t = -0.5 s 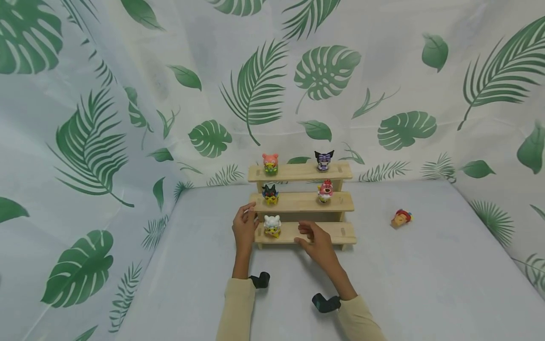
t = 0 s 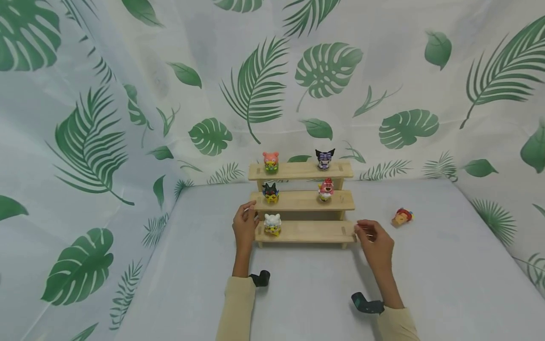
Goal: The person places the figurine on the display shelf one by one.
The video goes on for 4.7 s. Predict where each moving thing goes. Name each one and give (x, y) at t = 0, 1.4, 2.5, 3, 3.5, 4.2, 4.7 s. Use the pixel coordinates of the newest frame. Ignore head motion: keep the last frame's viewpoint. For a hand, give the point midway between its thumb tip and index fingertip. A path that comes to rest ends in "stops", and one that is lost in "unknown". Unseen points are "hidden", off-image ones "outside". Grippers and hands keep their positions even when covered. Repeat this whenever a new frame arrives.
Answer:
red and yellow alien figurine: (402, 217) (402, 218) (399, 214) (400, 214) (398, 213) (386, 211) (362, 215)
right hand: (365, 223) (414, 214) (406, 212) (406, 213) (404, 212) (390, 210) (368, 213)

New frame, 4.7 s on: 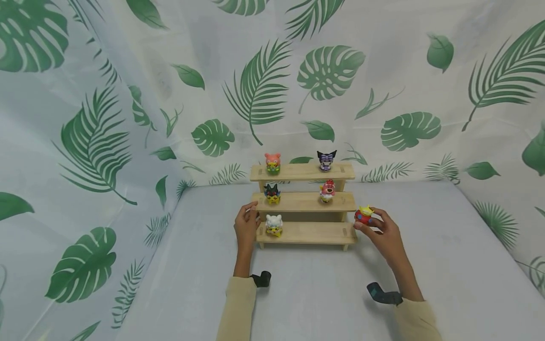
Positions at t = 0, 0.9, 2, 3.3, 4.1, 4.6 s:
red and yellow alien figurine: (364, 217) (332, 224) (328, 226) stops
right hand: (369, 215) (339, 224) (335, 226) (335, 225) (336, 226) (341, 228)

